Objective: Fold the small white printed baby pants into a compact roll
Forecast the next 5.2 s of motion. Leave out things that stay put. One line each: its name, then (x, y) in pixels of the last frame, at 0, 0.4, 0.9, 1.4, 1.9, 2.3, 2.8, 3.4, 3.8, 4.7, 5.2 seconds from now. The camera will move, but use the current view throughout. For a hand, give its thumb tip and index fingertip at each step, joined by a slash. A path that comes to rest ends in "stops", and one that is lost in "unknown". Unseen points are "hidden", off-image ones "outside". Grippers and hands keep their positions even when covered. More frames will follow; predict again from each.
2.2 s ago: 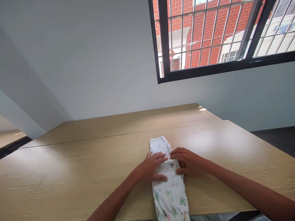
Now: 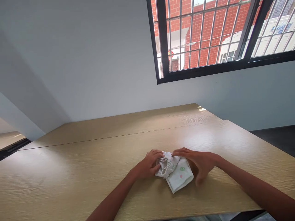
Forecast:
white printed baby pants: (175, 172) (173, 178) (179, 176) (175, 177) (172, 163) (171, 158) (167, 153) (169, 151) (174, 160) (173, 164) (172, 164)
left hand: (159, 167)/(166, 158) (160, 167)/(161, 164) (160, 151)/(161, 153) (163, 158)/(159, 150) (164, 160)/(150, 140) (164, 157)/(156, 144) (161, 157)/(154, 138) (160, 155)/(161, 149) (156, 149)/(155, 158) (164, 163)/(169, 159) (165, 171)/(173, 167)
right hand: (196, 183)/(173, 156) (184, 175)/(172, 163) (177, 151)/(177, 153) (180, 165)/(171, 150) (178, 153)/(174, 150) (178, 153)/(174, 149) (179, 156)/(174, 148) (179, 153)/(175, 146) (179, 150)/(180, 153) (179, 166)/(175, 159) (178, 162)/(176, 167)

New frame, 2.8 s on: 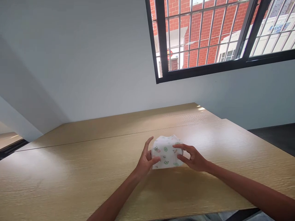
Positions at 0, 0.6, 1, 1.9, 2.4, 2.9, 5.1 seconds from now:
white printed baby pants: (167, 153) (169, 150) (174, 160) (172, 164) (172, 163) (169, 157) (172, 163)
left hand: (160, 157)/(153, 138) (159, 155)/(160, 148) (156, 149)/(155, 157) (164, 162)/(168, 159) (165, 171)/(172, 166) (163, 172)/(167, 169) (93, 104)/(95, 95)
right hand: (179, 155)/(173, 147) (179, 153)/(175, 146) (178, 149)/(179, 153) (179, 165)/(175, 159) (178, 161)/(176, 166) (174, 177)/(171, 175) (235, 88)/(198, 90)

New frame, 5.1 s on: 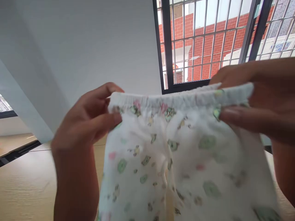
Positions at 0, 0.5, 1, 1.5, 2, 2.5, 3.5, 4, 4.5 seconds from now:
white printed baby pants: (177, 157) (176, 172) (171, 169) (168, 176) (169, 173) (170, 171) (170, 169) (172, 169) (174, 187)
left hand: (120, 114)/(122, 108) (159, 153)/(162, 144) (170, 215)/(177, 181) (153, 170)/(153, 161) (155, 168)/(155, 167) (155, 164)/(156, 165) (148, 151)/(146, 149) (165, 171)/(166, 167) (170, 183)/(173, 165)
right hand: (221, 108)/(198, 106) (184, 139)/(178, 132) (178, 146)/(175, 148) (189, 164)/(185, 163) (190, 161)/(190, 162) (191, 160)/(191, 162) (192, 150)/(195, 151) (196, 169)/(195, 168) (182, 181)/(174, 167)

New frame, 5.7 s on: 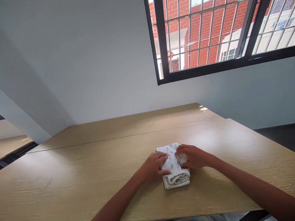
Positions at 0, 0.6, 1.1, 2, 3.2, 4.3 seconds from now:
left hand: (171, 174)/(171, 158) (161, 153)/(164, 154) (168, 177)/(170, 161) (168, 194)/(172, 178) (167, 186)/(170, 180) (166, 165)/(166, 152)
right hand: (182, 166)/(175, 157) (179, 145)/(178, 150) (183, 169)/(173, 158) (184, 173)/(181, 170) (181, 160)/(179, 160) (180, 159)/(176, 156)

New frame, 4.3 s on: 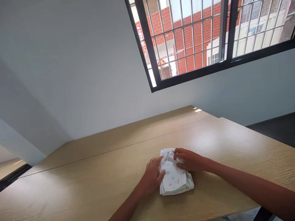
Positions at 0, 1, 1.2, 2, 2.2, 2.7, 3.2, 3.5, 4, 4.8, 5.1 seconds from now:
white printed baby pants: (175, 173) (176, 175) (169, 169) (167, 162) (170, 167) (170, 165) (169, 167) (170, 169) (169, 168) (171, 183) (172, 186)
left hand: (165, 172)/(164, 158) (169, 173)/(171, 161) (162, 166)/(163, 155) (156, 161)/(148, 147) (157, 163)/(154, 150) (161, 162)/(160, 160) (159, 161)/(157, 159) (161, 165)/(163, 157) (159, 167)/(165, 164) (162, 176)/(166, 169) (164, 181)/(169, 174)
right hand: (179, 164)/(174, 161) (178, 162)/(177, 165) (175, 161)/(173, 157) (174, 156)/(172, 155) (175, 156)/(177, 158) (173, 158)/(171, 155) (173, 156)/(171, 155) (174, 155)/(171, 157) (174, 163)/(169, 155) (181, 176)/(178, 178) (178, 176)/(167, 167)

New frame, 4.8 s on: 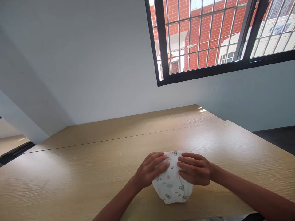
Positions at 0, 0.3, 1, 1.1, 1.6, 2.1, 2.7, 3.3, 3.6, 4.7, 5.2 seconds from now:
white printed baby pants: (173, 178) (174, 182) (175, 187) (176, 188) (177, 189) (169, 160) (169, 156) (167, 159) (169, 161) (168, 156) (170, 157)
left hand: (163, 171)/(169, 165) (166, 175)/(173, 170) (166, 176)/(171, 170) (166, 177)/(172, 173) (166, 177)/(172, 174) unknown
right hand: (184, 173)/(181, 175) (180, 173)/(171, 163) (183, 172)/(175, 170) (184, 175)/(176, 174) (184, 175)/(176, 175) (175, 162)/(172, 160) (177, 159)/(172, 154) (176, 157)/(175, 156) (178, 157)/(175, 156) (177, 147)/(180, 151) (175, 152)/(174, 149)

